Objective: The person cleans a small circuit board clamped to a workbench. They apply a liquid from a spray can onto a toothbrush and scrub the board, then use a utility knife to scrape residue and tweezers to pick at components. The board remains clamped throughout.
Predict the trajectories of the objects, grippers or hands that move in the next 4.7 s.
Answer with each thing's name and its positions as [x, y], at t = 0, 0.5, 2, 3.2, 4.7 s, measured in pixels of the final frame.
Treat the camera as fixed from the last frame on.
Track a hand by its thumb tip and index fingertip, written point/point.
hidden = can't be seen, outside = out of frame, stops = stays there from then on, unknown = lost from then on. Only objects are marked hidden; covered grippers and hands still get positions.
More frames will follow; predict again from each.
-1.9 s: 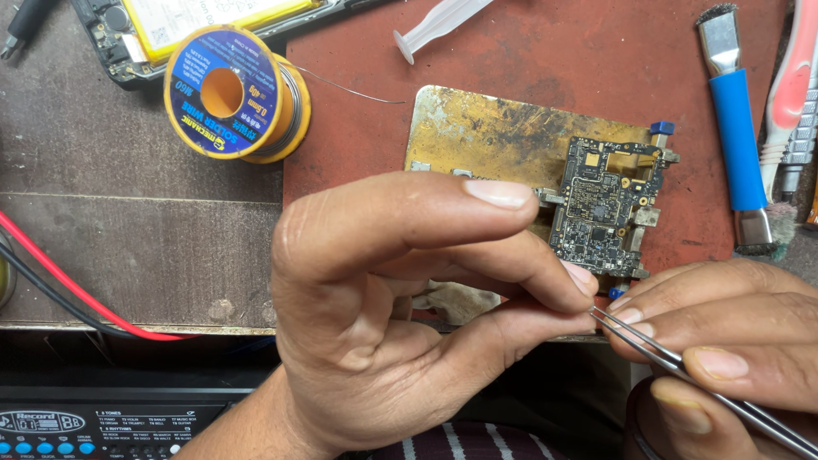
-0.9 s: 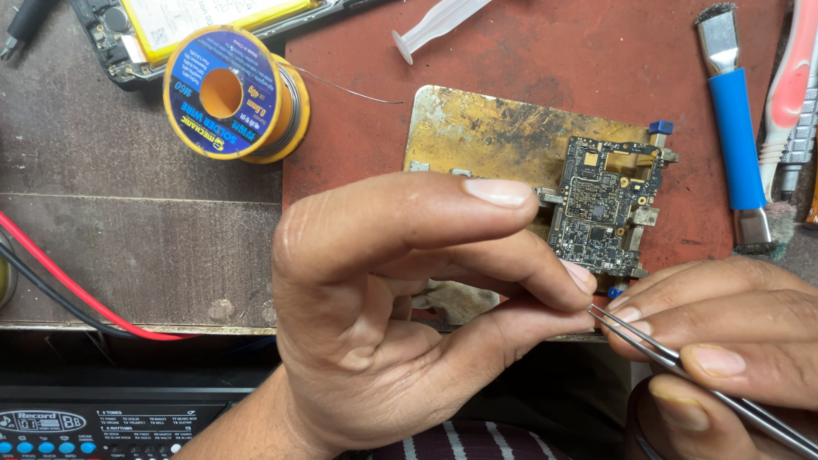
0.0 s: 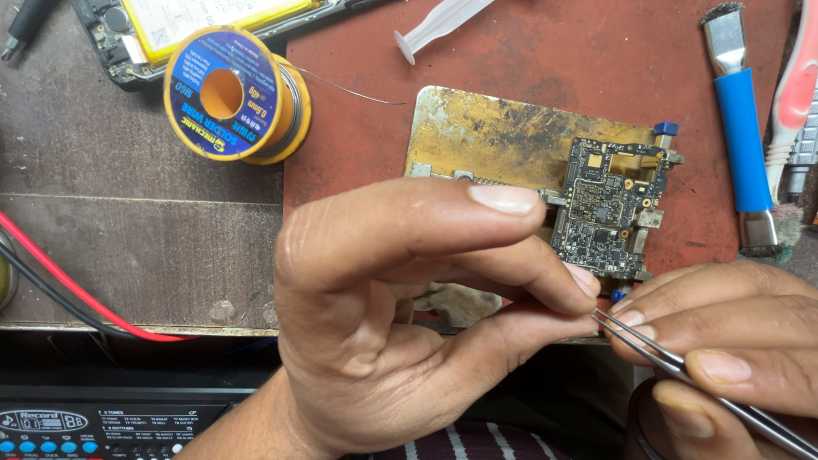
metal tweezers: [725, 397] [721, 394] outside [731, 334] [722, 323]
left hand: [576, 326]/[466, 208] [572, 325]/[467, 202] [568, 317]/[475, 209] [534, 310]/[529, 306] [526, 303]/[532, 298]
right hand: [664, 386]/[693, 351] [661, 384]/[695, 348] [804, 389]/[816, 356] [696, 334]/[715, 300] [663, 326]/[685, 287]

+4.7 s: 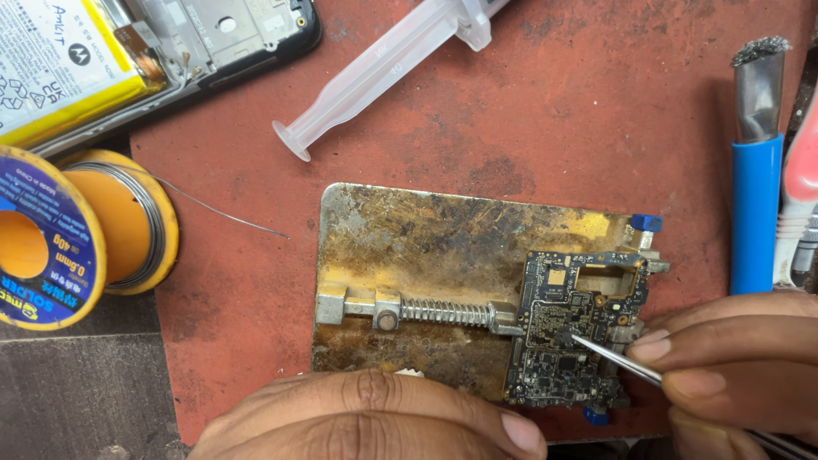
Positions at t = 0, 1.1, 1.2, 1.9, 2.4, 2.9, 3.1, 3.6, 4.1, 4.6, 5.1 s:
metal tweezers: [711, 408] [710, 406] [710, 406] [719, 412] [709, 408] [722, 412] [721, 408] [705, 393] [703, 402] [702, 402] [712, 376]
left hand: outside/[481, 453] outside/[485, 452] outside/[484, 451] outside/[487, 449] outside/[482, 446] outside/[479, 447] outside outside outside outside outside
right hand: [644, 396]/[670, 365] [655, 391]/[680, 367] [653, 393]/[678, 368] [655, 390]/[681, 358] [651, 377]/[680, 349] [647, 367]/[679, 344] [646, 366]/[680, 345] [637, 360]/[670, 343] [633, 353]/[671, 340] [634, 342]/[670, 332] [645, 345]/[683, 340]

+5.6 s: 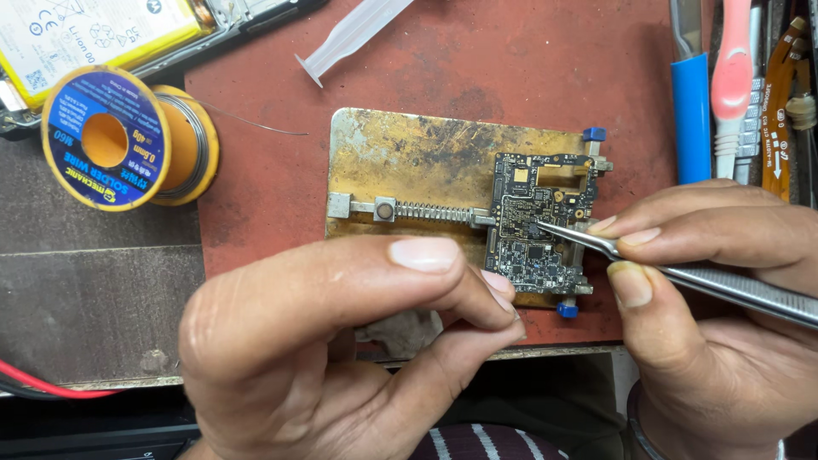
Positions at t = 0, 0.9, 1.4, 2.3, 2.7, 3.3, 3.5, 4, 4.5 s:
metal tweezers: [675, 272] [671, 280] [671, 281] [675, 281] [671, 282] [672, 281] [671, 284] [706, 280] [709, 275]
left hand: [515, 322]/[419, 262] [520, 326]/[385, 268] [521, 323]/[390, 282] [518, 317]/[400, 279] [515, 318]/[411, 280] [520, 322]/[391, 269] [524, 320]/[391, 270] [522, 320]/[391, 271] [520, 318]/[389, 257]
right hand: [617, 256]/[653, 254] [617, 266]/[649, 268] [617, 266]/[649, 272] [614, 269]/[648, 272] [615, 270]/[646, 270] [617, 267]/[651, 270] [617, 265]/[650, 269] [621, 256]/[657, 256] [638, 251]/[674, 249]

